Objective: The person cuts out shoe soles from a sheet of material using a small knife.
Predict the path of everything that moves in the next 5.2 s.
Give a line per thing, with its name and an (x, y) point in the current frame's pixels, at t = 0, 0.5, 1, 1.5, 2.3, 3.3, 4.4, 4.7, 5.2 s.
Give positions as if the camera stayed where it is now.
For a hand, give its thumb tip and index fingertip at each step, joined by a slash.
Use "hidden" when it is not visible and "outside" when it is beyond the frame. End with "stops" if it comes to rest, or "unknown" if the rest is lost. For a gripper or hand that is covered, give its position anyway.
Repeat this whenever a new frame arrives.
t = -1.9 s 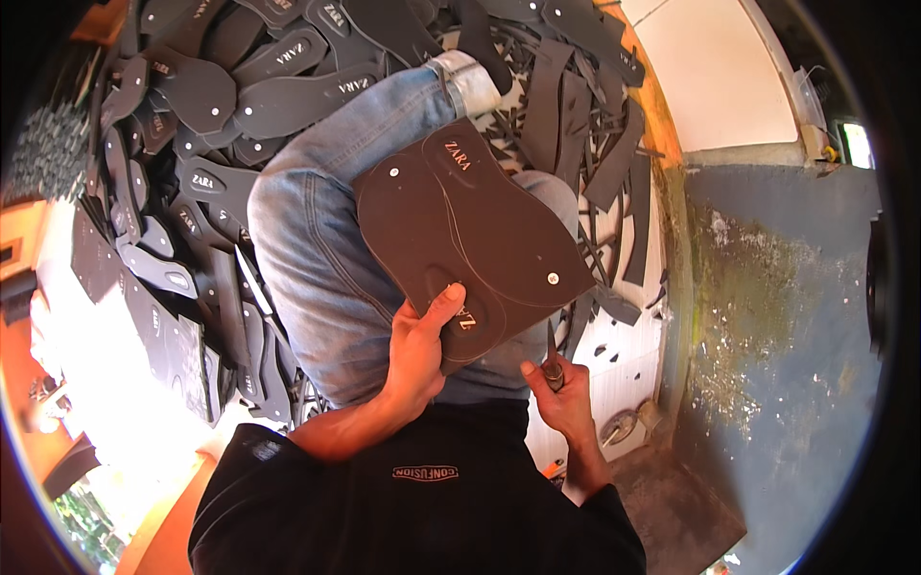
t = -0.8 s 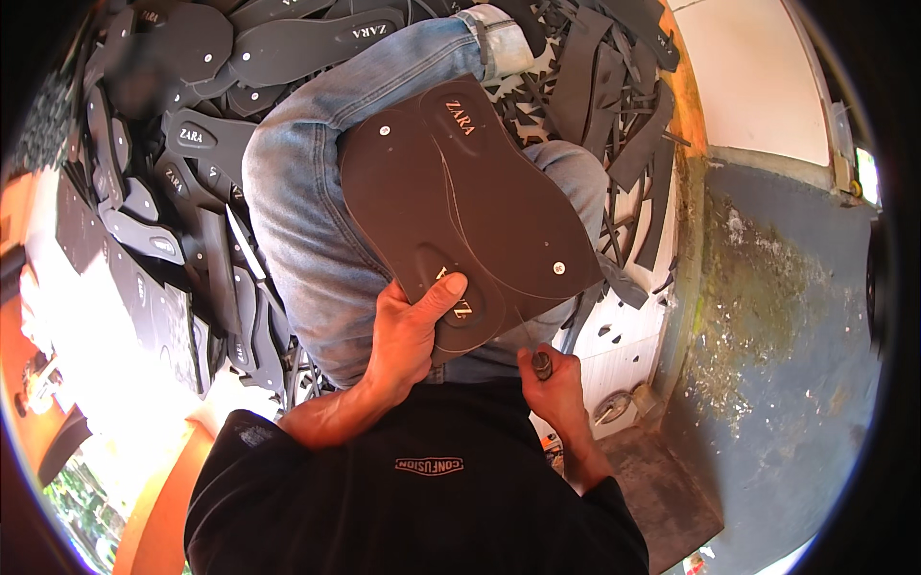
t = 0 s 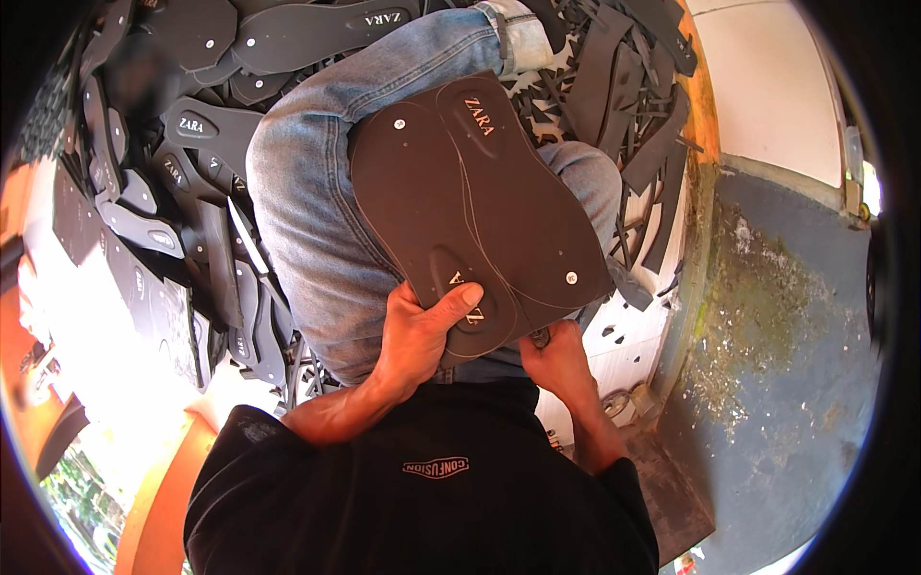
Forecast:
small knife: (540, 336) hidden hidden hidden hidden hidden (508, 109) (447, 158) (503, 288)
black ZARA shoe sole: (424, 230) (423, 229) (424, 225) (440, 212) (433, 218) (404, 236) (410, 241) (393, 322) (392, 329)
black ZARA shoe sole: (525, 204) (522, 202) (515, 197) (520, 178) (517, 184) (525, 164) stops
left hand: (474, 288)/(474, 276) (469, 285)/(471, 272) (474, 283)/(474, 273) (494, 262)/(493, 252) (479, 275)/(481, 266) (424, 312)/(438, 299) (408, 332)/(417, 307) (364, 189)/(383, 183) (381, 201)/(385, 224)
right hand: (524, 331)/(526, 324) (489, 312)/(492, 283) (465, 297)/(470, 264) (459, 250)/(469, 224) (451, 219)/(462, 192) (444, 206)/(457, 178) (468, 128)/(473, 166) (409, 232)/(412, 236) (485, 286)/(509, 308)

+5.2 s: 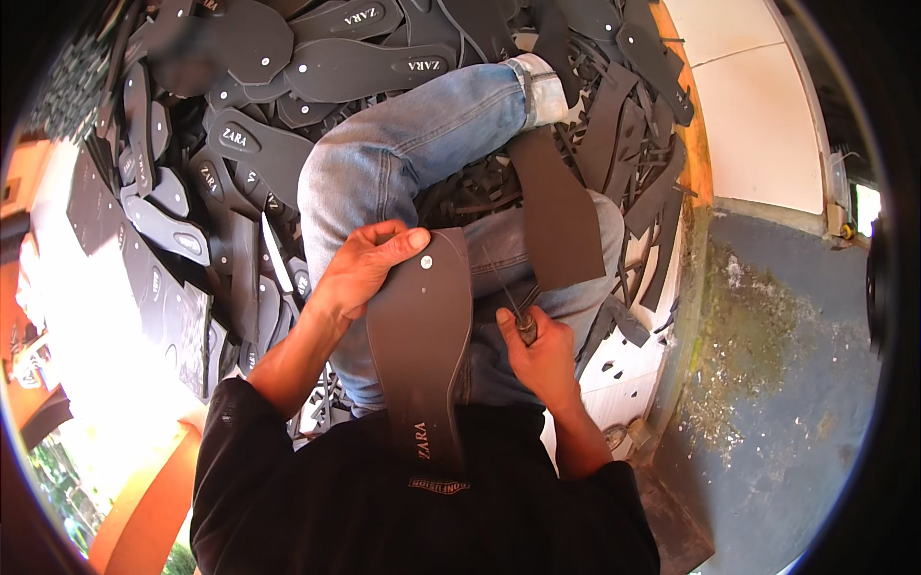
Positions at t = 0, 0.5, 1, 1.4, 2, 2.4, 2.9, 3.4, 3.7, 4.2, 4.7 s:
small knife: (520, 316) (515, 312) (501, 183) (661, 257) (597, 327) (588, 285) (544, 309) (505, 309) (474, 255) (638, 220) (596, 325)
black ZARA shoe sole: (423, 345) (424, 344) (436, 353) (450, 212) (518, 234) (490, 253) (447, 314) (425, 344) (419, 345) (423, 211) (495, 230)
left hand: (425, 229)/(422, 250) (442, 239)/(428, 263) (453, 252)/(445, 257) (529, 257)/(525, 248) (573, 276)/(566, 280) (548, 316)/(540, 304) (384, 216)/(408, 223) (436, 246)/(446, 261) (453, 267)/(453, 266) (477, 250)/(491, 235) (565, 278)/(565, 275)
right hand: (504, 313)/(523, 335) (509, 320)/(522, 332) (479, 236)/(488, 261) (576, 259)/(568, 273) (583, 331)/(588, 359) (572, 293)/(579, 300) (502, 355)/(520, 368) (493, 323)/(515, 341) (478, 276)/(495, 285) (566, 239)/(557, 251) (579, 325)/(585, 353)

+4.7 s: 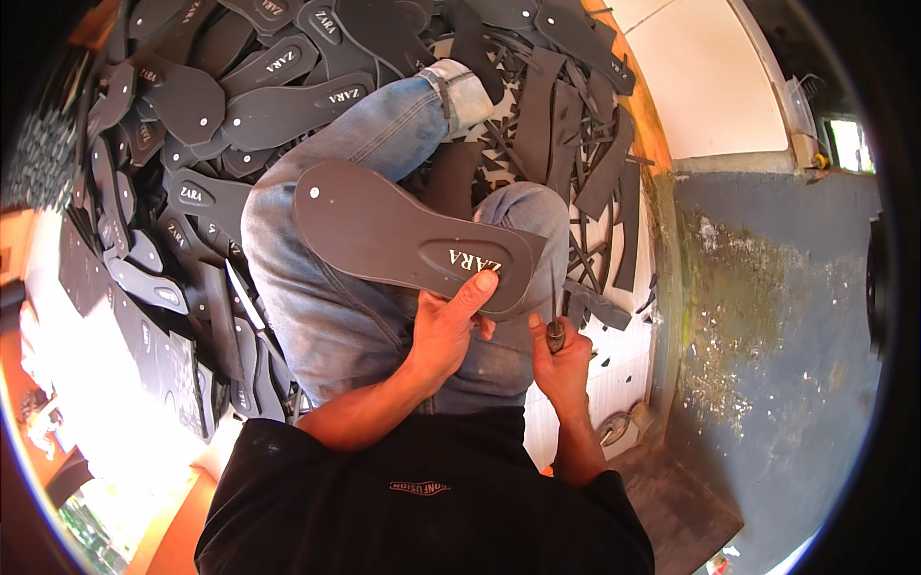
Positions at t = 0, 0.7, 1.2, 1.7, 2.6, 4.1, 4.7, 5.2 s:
small knife: (554, 316) (475, 267) (518, 251) (523, 248) (469, 282) (420, 231) (648, 254) (567, 312)
black ZARA shoe sole: (410, 241) (365, 282) (116, 63) hidden hidden hidden hidden hidden
black ZARA shoe sole: (452, 180) (452, 180) (452, 180) (440, 234) (373, 349) (375, 346) (410, 238) (436, 238)
left hand: (487, 275)/(493, 273) (442, 309)/(442, 300) (183, 77)/(212, 74) (450, 209)/(413, 180) (365, 255)/(377, 254) (386, 275)/(399, 272) (484, 266)/(484, 233) (491, 277)/(492, 261)
right hand: (535, 320)/(548, 347) (472, 294)/(483, 300) (497, 277)/(506, 298) (496, 268)/(500, 294) (433, 329)/(449, 349) (423, 273)/(428, 269) (559, 229)/(545, 240) (544, 319)/(555, 347)

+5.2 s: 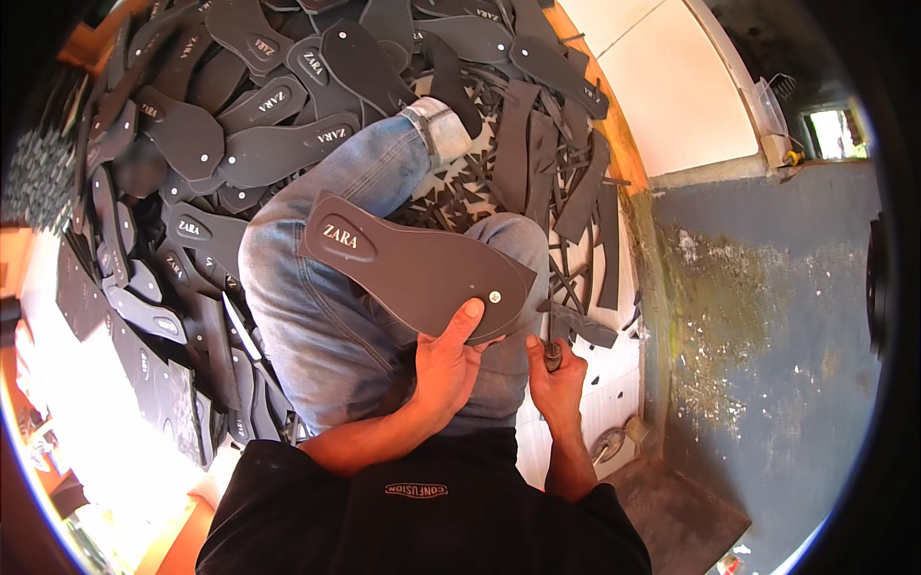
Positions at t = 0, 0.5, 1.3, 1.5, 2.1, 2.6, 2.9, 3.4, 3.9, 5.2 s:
small knife: (551, 333) (524, 316) (450, 347) (450, 348) (502, 216) (547, 338) (527, 361) (514, 308) (527, 273) (449, 273)
long knife with black handle: (247, 339) (247, 339) (247, 339) (247, 339) (247, 339) (247, 339) (247, 339) (247, 339) hidden (260, 319)
black ZARA shoe sole: (420, 270) (410, 296) (356, 380) (354, 377) (368, 346) (409, 267) (415, 282) (401, 297) hidden hidden
left hand: (473, 304)/(474, 289) (463, 344)/(464, 327) (351, 290)/(364, 303) (354, 292)/(367, 304) (369, 281)/(394, 292) (464, 299)/(473, 309) (461, 318)/(472, 324) (453, 362)/(459, 364) (200, 17)/(221, 22) (273, 375)/(272, 370)
right hand: (529, 342)/(542, 368) (509, 316)/(519, 330) (435, 353)/(462, 367) (437, 352)/(461, 367) (447, 270)/(445, 288) (519, 339)/(526, 364) (510, 362)/(523, 385) (494, 322)/(504, 331) (503, 301)/(510, 324) (456, 308)/(455, 305)

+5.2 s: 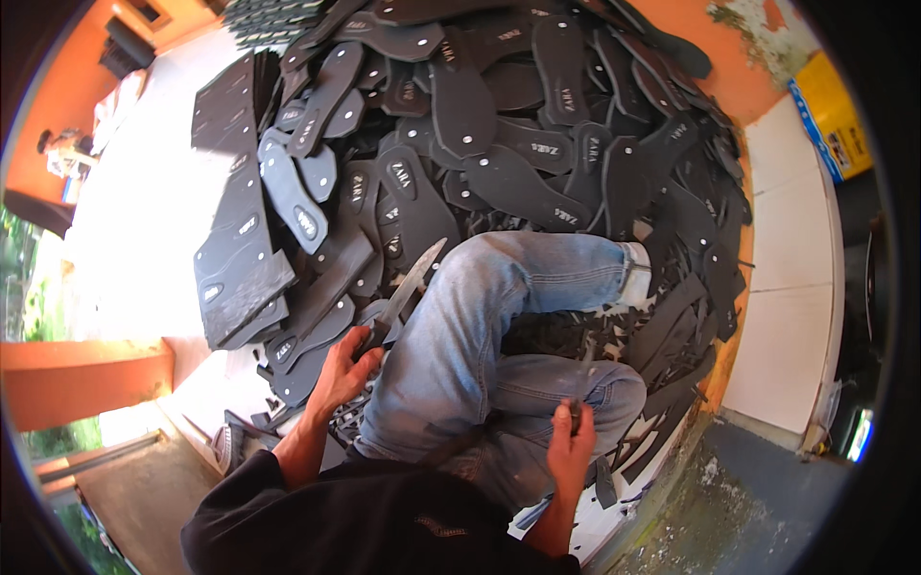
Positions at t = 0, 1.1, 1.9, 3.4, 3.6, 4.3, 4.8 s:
small knife: (581, 388) (570, 359) (564, 362) (590, 380) (577, 391) (572, 403) (571, 394)
long knife with black handle: (400, 298) (517, 304) (543, 353) (400, 230) (395, 237) (415, 267) (415, 267)
gray rectangular sharpening stone: (250, 300) (250, 300) (250, 300) (250, 300) (250, 300) (271, 279) (282, 296)
left hand: (380, 350)/(375, 343) (472, 345)/(472, 335) (479, 368)/(475, 351) (372, 269)/(361, 261) (378, 283)/(374, 266) (280, 291)/(263, 258) (299, 314)/(273, 286)
right hand: (570, 416)/(565, 411) (557, 383)/(547, 389) (558, 390)/(543, 397) (588, 391)/(570, 400) (560, 406)/(555, 412) (548, 421)/(560, 414) (549, 415)/(557, 414)

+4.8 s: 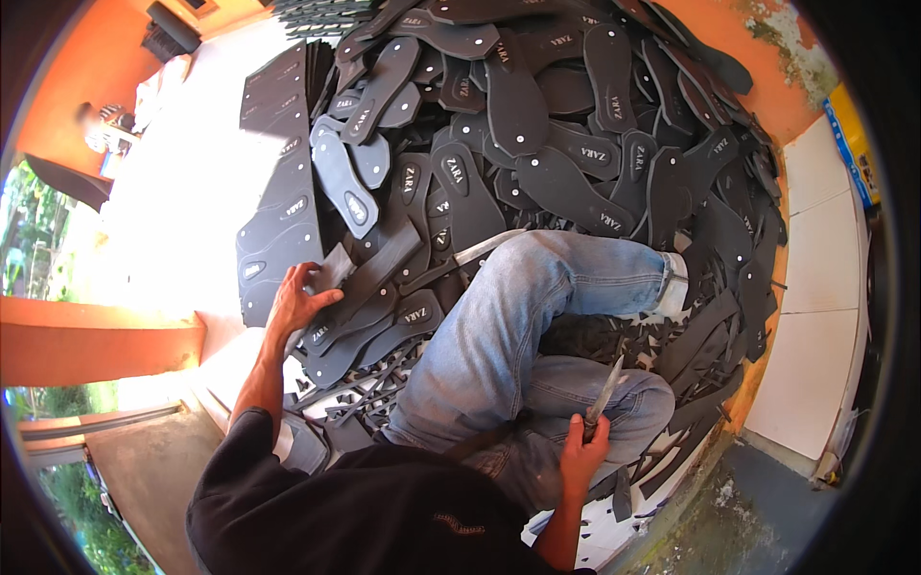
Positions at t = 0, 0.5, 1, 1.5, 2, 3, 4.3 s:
small knife: (602, 398) (595, 397) (566, 421) (579, 395) (607, 385) (761, 457) (554, 439)
large black sheet of stamped soles: (281, 194) (281, 194) (303, 196) (304, 188) (393, 198) (556, 292) (593, 337)
left hand: (340, 297)/(316, 267) (239, 300)/(227, 296) (248, 285)/(245, 293) (262, 274)/(252, 288) (349, 270)/(364, 257) (450, 353)/(459, 326) (588, 377)/(579, 392)
right hand: (578, 418)/(585, 418) (569, 415)/(579, 413) (557, 424)/(574, 420) (559, 418)/(574, 415) (571, 388)/(568, 375) (751, 436)/(738, 430) (534, 453)/(536, 449)

